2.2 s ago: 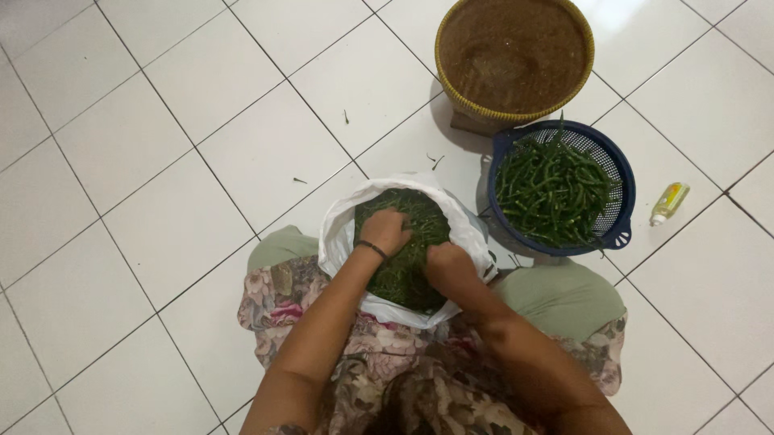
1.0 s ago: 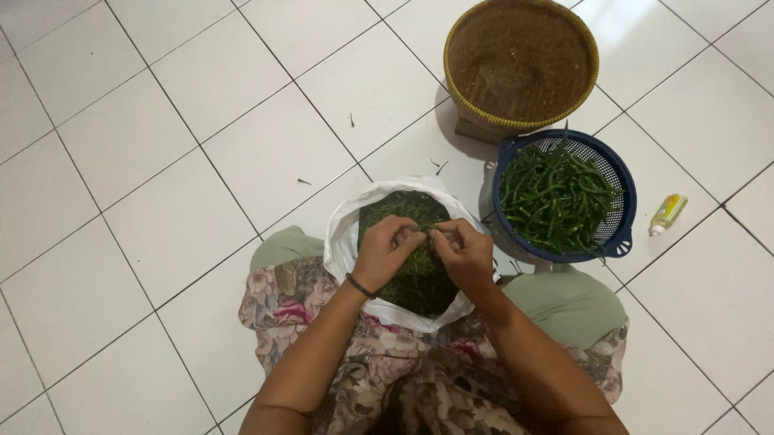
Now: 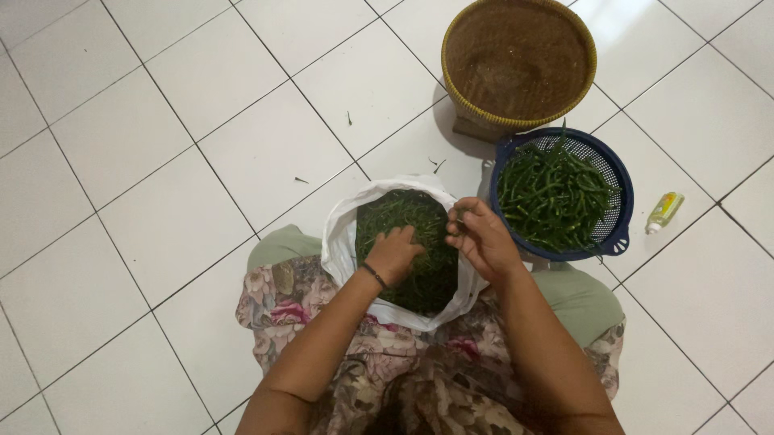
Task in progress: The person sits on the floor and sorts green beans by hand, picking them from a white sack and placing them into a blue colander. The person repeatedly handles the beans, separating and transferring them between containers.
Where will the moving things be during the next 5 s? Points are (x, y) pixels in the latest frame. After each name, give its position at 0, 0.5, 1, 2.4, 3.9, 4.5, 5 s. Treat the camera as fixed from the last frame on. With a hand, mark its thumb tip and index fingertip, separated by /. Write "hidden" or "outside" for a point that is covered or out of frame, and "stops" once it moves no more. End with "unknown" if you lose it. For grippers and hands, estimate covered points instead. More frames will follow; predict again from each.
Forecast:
small bunch of green beans: (461, 222) hidden hidden (430, 240) (467, 225) (424, 258) (424, 255)
left hand: (408, 261)/(423, 255) (405, 248)/(415, 245) (390, 255)/(394, 241) (403, 236)/(408, 233) (398, 248)/(401, 247) (422, 249)/(419, 243) (413, 242)/(410, 238)
right hand: (469, 214)/(461, 207) (446, 248)/(442, 239) (450, 255)/(452, 249) (434, 241)/(429, 245) (470, 226)/(469, 226) (424, 260)/(425, 269) (429, 256)/(425, 267)

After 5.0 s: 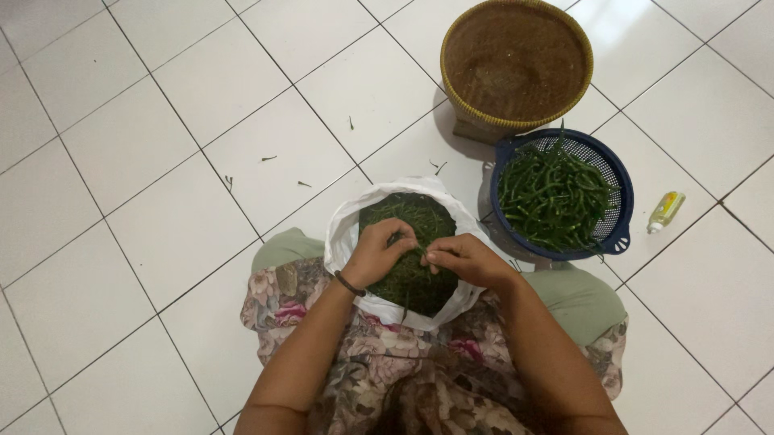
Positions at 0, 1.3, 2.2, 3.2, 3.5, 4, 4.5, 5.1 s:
small bunch of green beans: (424, 255) (437, 239) (467, 216) (496, 229) (500, 224) (498, 223) (492, 214) (474, 230)
single green bean: hidden hidden hidden hidden hidden hidden (408, 215) (423, 233)
left hand: (414, 241)/(411, 238) (417, 220)/(426, 194) (426, 227)/(423, 231) (427, 244)/(430, 231) (451, 239)/(431, 231) (432, 225)/(427, 214) (422, 209)/(422, 208) (425, 234)/(427, 242)
right hand: (430, 256)/(426, 266) (422, 243)/(422, 244) (452, 216)/(452, 220) (502, 199)/(499, 218) (510, 202)/(492, 207) (501, 200)/(492, 206) (470, 210)/(469, 210) (444, 224)/(440, 222)

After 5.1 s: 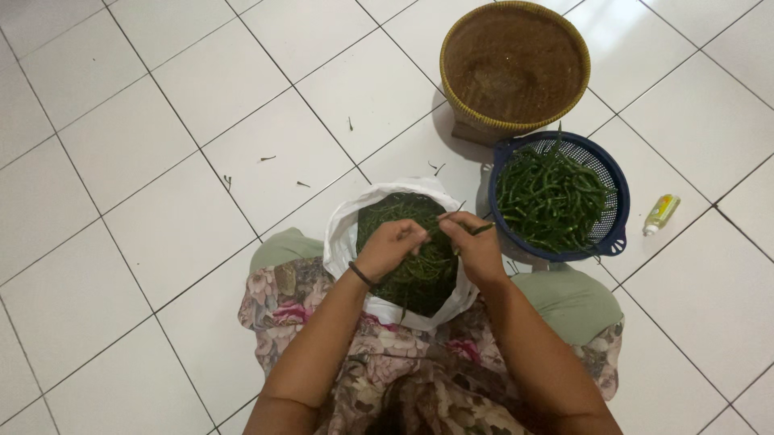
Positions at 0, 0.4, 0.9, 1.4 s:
small bunch of green beans: (473, 230) (454, 239) (463, 234) (436, 239)
left hand: (424, 234)/(426, 242) (429, 232)/(425, 228) (409, 214)/(407, 221) (399, 213)/(401, 212)
right hand: (443, 224)/(439, 222) (433, 241)/(433, 235) (450, 223)/(447, 223) (417, 245)/(419, 245)

